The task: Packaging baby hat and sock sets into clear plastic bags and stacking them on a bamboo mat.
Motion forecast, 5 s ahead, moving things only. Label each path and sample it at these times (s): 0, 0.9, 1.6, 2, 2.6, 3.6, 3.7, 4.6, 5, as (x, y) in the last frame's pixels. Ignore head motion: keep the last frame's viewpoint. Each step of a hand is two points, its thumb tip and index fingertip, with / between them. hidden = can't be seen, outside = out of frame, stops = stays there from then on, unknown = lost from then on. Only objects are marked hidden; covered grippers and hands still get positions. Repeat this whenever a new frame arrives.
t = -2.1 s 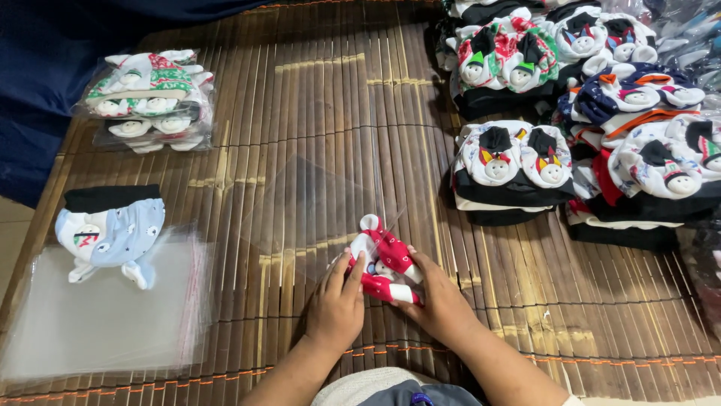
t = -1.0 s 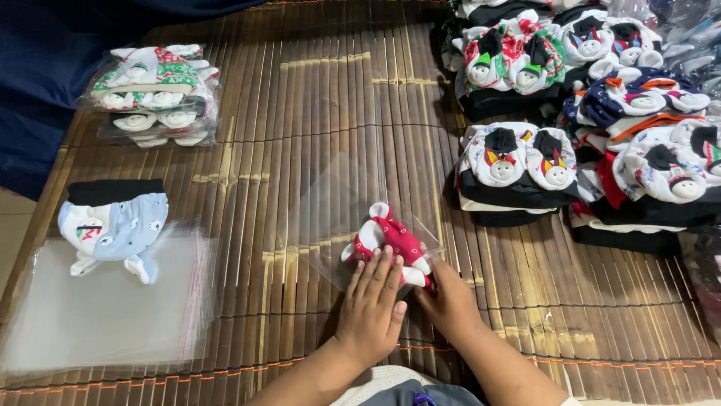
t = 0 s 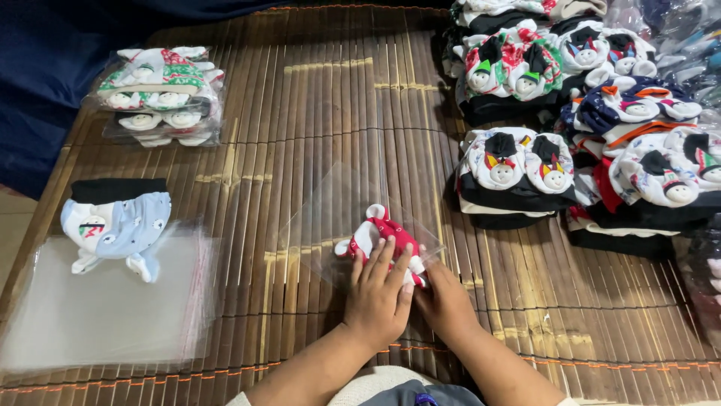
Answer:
red and white baby hat and sock set: (379, 242) (370, 223) (374, 231) (377, 233) (379, 234) (373, 229) stops
clear plastic bag: (363, 232) (387, 241) (386, 246) (389, 247) (392, 247) (387, 244) (384, 244) (391, 248) (389, 252)
left hand: (409, 288)/(409, 246) (437, 317)/(446, 273) (435, 315)/(440, 272) (439, 319)/(451, 279) (437, 320)/(447, 280) (435, 321)/(446, 282) (435, 320)/(445, 281) (346, 283)/(322, 251) (343, 280)/(325, 246)
right hand: (419, 293)/(422, 257) (402, 271)/(414, 234) (395, 289)/(394, 259) (381, 280)/(376, 248) (385, 278)/(380, 253) (381, 279)/(373, 254) (378, 275)/(371, 249) (460, 244)/(455, 243) (455, 264)/(455, 264)

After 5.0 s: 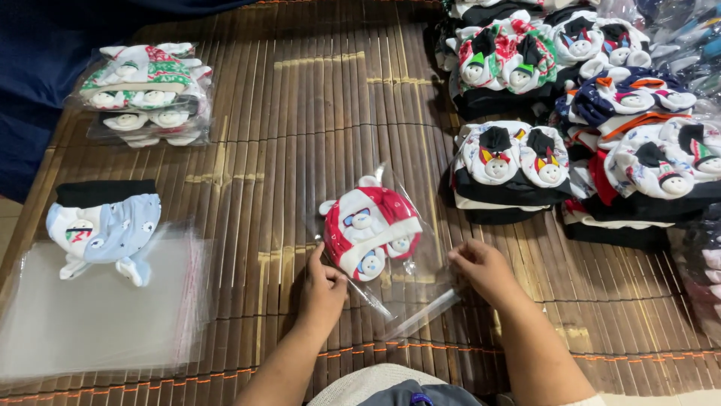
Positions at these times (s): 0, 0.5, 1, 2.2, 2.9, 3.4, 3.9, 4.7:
clear plastic bag: (386, 250) (385, 264) stops
left hand: (340, 280)/(322, 246) (325, 266)/(315, 238) (324, 259)/(314, 229) (379, 236)/(371, 199) (378, 237)/(371, 201) (378, 236)/(370, 200) (379, 239)/(360, 201) (379, 248)/(372, 209)
right hand: (452, 261)/(452, 261) (437, 258)/(438, 258) (435, 244)/(437, 247) (385, 234)/(385, 199) (384, 232)/(384, 200) (384, 232)/(384, 200) (383, 234)/(387, 198) (384, 248)/(383, 211)

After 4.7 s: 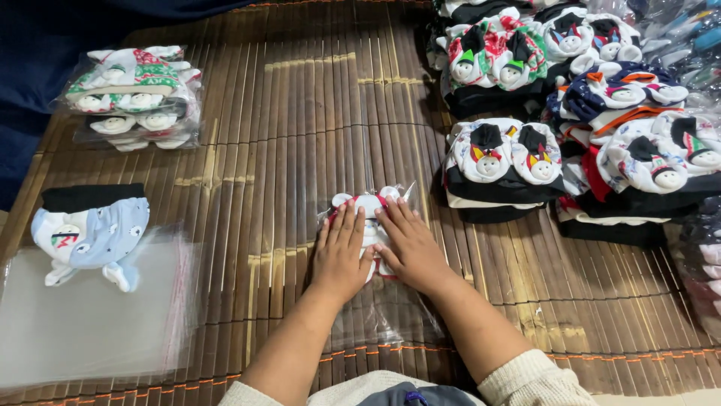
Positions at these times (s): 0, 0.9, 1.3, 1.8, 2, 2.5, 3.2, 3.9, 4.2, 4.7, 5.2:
red and white baby hat and sock set: (372, 232) (372, 236) (373, 237) (372, 235) (374, 235) (374, 235) (374, 234) (384, 243) (380, 242) (372, 235) (373, 237)
clear plastic bag: (376, 264) (377, 264) (378, 264) (378, 262) (379, 261) (379, 262) (378, 255) (384, 248) (381, 244) (373, 237) (373, 237)
left hand: (372, 248)/(364, 208) (335, 252)/(321, 222) (326, 288)/(312, 255) (329, 292)/(327, 292) (327, 293)/(328, 293) (330, 295)/(328, 291) (324, 285)/(327, 282) (329, 283)/(328, 283) (326, 284)/(324, 286) (323, 280)/(321, 284) (327, 288)/(327, 278)
right hand: (376, 247)/(375, 211) (420, 244)/(420, 223) (436, 282)/(435, 269) (431, 283)/(431, 281) (433, 281)/(434, 280) (435, 281)/(434, 278) (440, 274)/(436, 272) (456, 277)/(453, 275) (450, 286)/(451, 281) (430, 280)/(430, 278) (431, 269)/(435, 270)

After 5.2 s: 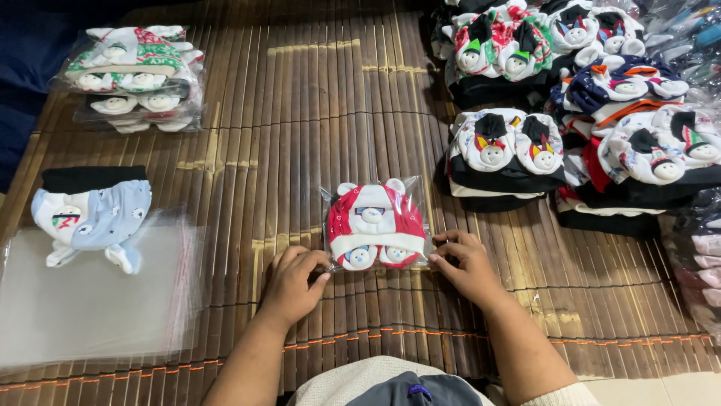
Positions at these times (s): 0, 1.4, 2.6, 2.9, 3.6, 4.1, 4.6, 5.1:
left hand: (328, 276)/(328, 266) (324, 271)/(319, 270) (324, 240)/(317, 239) (323, 250)/(317, 246) (324, 249)/(317, 251) (323, 243)/(317, 250) (360, 228)/(352, 203) (373, 240)/(372, 199)
right hand: (433, 258)/(436, 259) (433, 259)/(437, 260) (430, 237)/(435, 240) (433, 239)/(441, 242) (428, 239)/(439, 248) (429, 244)/(440, 250) (404, 228)/(411, 213) (379, 230)/(378, 199)

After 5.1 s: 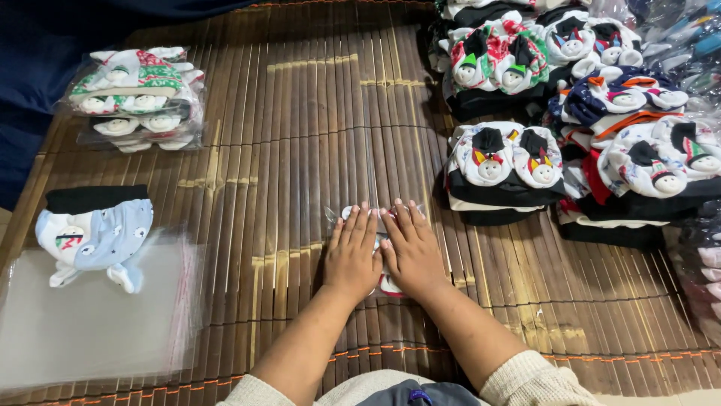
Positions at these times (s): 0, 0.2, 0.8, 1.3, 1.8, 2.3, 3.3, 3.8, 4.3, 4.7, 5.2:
left hand: (377, 251)/(376, 210) (377, 250)/(376, 209) (377, 246)/(376, 209) (376, 245)/(375, 209) (376, 245)/(375, 210) (377, 245)/(375, 210) (378, 245)/(375, 208) (340, 222)/(340, 195) (378, 232)/(372, 198) (377, 234)/(374, 201) (377, 234)/(375, 203)
right hand: (383, 242)/(382, 211) (383, 240)/(382, 210) (383, 236)/(381, 207) (383, 236)/(381, 208) (384, 235)/(382, 208) (384, 234)/(381, 209) (385, 234)/(382, 209) (403, 223)/(390, 204) (385, 228)/(388, 200) stops

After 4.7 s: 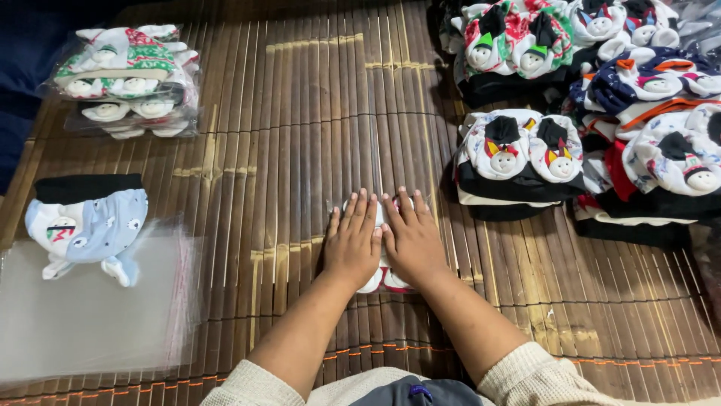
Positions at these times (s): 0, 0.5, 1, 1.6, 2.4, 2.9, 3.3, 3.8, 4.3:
left hand: (378, 231)/(374, 197) (377, 231)/(376, 200) (378, 231)/(376, 201) (377, 229)/(369, 194) (376, 238)/(372, 203) (376, 239)/(375, 205) (375, 239)/(374, 207) (373, 242)/(371, 205) (374, 241)/(357, 203)

